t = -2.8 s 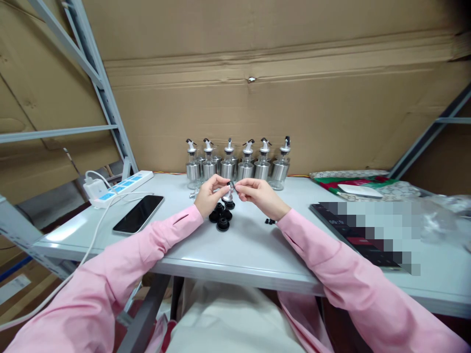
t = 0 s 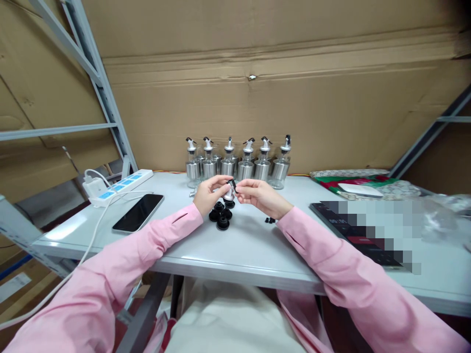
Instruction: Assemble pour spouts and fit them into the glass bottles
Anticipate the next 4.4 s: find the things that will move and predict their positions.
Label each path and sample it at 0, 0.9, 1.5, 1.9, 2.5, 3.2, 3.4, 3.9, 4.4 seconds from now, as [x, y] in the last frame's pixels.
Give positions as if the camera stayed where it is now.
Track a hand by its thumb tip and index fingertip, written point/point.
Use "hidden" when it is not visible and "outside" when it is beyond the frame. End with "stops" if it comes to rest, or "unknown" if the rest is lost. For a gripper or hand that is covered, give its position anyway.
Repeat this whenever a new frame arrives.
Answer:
right hand: [235, 190]/[238, 190] [238, 188]/[241, 188] [236, 189]/[239, 190] [234, 192]/[236, 193] [235, 192]/[237, 191] [235, 193]/[236, 191] [234, 193]/[235, 190] [232, 183]/[230, 187] [232, 186]/[227, 193]

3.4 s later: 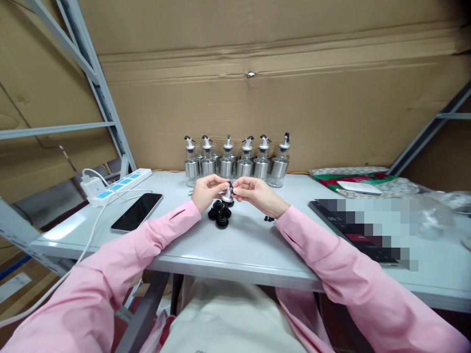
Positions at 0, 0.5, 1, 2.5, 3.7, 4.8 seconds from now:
silver pour spout with black lever: [227, 193] [227, 188] [227, 188] [239, 193] hidden [331, 125]
left hand: [233, 185]/[227, 184] [231, 178]/[223, 179] [231, 179]/[223, 180] [229, 189]/[228, 186] [226, 196]/[230, 191] [241, 226]/[243, 200]
right hand: [233, 192]/[235, 189] [231, 181]/[229, 186] [232, 184]/[226, 191] [235, 182]/[234, 199] [274, 165]/[280, 163] [298, 141]/[313, 140]

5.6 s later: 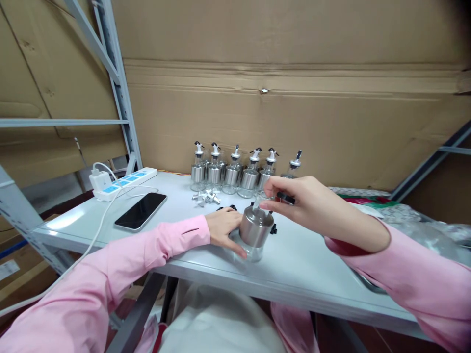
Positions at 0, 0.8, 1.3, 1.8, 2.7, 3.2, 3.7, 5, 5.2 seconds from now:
silver pour spout with black lever: [286, 197] [275, 184] [273, 189] [273, 191] [275, 188] [333, 157] [310, 165] [298, 158] [298, 158]
glass bottle with steel sleeve: [255, 229] [258, 231] [259, 229] [260, 230] [261, 231] [304, 198] [296, 191] [291, 185] [290, 184]
left hand: [246, 262]/[250, 231] [254, 254]/[246, 235] [254, 251]/[246, 233] [254, 249]/[250, 233] [254, 251]/[248, 235] [253, 247]/[258, 224] unknown
right hand: [260, 203]/[273, 203] [284, 137]/[272, 165] [261, 164]/[261, 160] [261, 174]/[268, 169] [259, 194]/[261, 184] [312, 176]/[333, 142] [295, 176]/[302, 167] [249, 159]/[244, 139] [240, 181]/[232, 170]

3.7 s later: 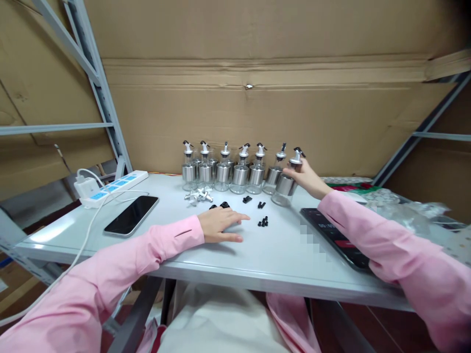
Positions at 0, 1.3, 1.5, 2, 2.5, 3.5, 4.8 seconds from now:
silver pour spout with black lever: [297, 158] [282, 152] stops
glass bottle with steel sleeve: [286, 184] [278, 179] stops
silver spout shell: hidden hidden [205, 194] [214, 190] [237, 195] [236, 204] [239, 202]
small black spout insert: hidden hidden hidden hidden hidden [253, 213] [247, 197]
right hand: [282, 169]/[289, 160] [234, 157]/[227, 137] [228, 178]/[219, 168] [236, 194]/[235, 190] [239, 193]/[230, 189] [254, 215]/[254, 214] [245, 193]/[248, 196]

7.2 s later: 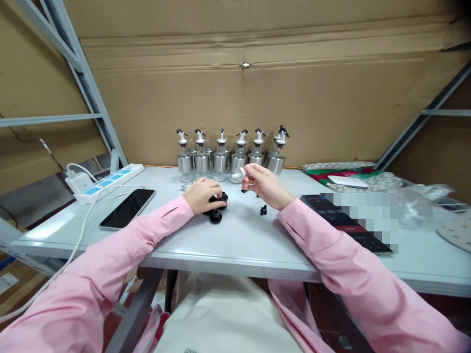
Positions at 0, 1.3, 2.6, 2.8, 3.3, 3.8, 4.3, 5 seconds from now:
silver spout shell: [244, 174] [237, 182] [234, 188] [234, 190] [233, 190] [228, 183] [225, 185] [228, 187]
round black spout base: [223, 197] [231, 187] [230, 193] [230, 195] [230, 194] [228, 188] [227, 190] [228, 192]
left hand: [226, 203]/[218, 199] [228, 196]/[230, 191] [230, 201]/[233, 185] [230, 203]/[237, 188] [229, 200]/[236, 189] [230, 195]/[231, 184] [226, 192]/[226, 186] [227, 194]/[222, 197]
right hand: [244, 167]/[246, 173] [238, 179]/[239, 178] [235, 184]/[235, 184] [235, 185]/[233, 187] [234, 186]/[233, 186] [232, 183]/[232, 179] [229, 191]/[229, 186] [232, 200]/[226, 189]

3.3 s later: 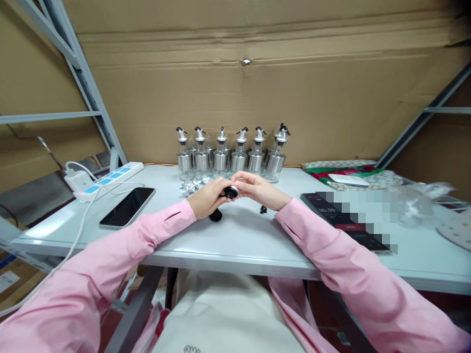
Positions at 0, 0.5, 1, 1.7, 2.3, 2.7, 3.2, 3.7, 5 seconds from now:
silver spout shell: [233, 188] [228, 182] [226, 183] [228, 186] [226, 198] [226, 200] [226, 200] [225, 192] [228, 182]
round black spout base: [230, 192] [228, 186] [227, 188] [228, 190] [226, 192] [225, 193] [226, 194] [225, 184] [230, 189]
left hand: [229, 198]/[236, 188] [230, 193]/[231, 182] [226, 190]/[226, 184] [228, 192]/[222, 196] [223, 199]/[223, 202] [222, 200]/[220, 203] [222, 200]/[216, 204] [226, 191]/[224, 180] [227, 193]/[228, 178]
right hand: [235, 184]/[233, 184] [232, 181]/[232, 177] [229, 189]/[229, 184] [232, 198]/[226, 188] [231, 200]/[224, 190] [231, 201]/[224, 191] [234, 201]/[228, 194] [228, 193]/[230, 182] [230, 188]/[236, 182]

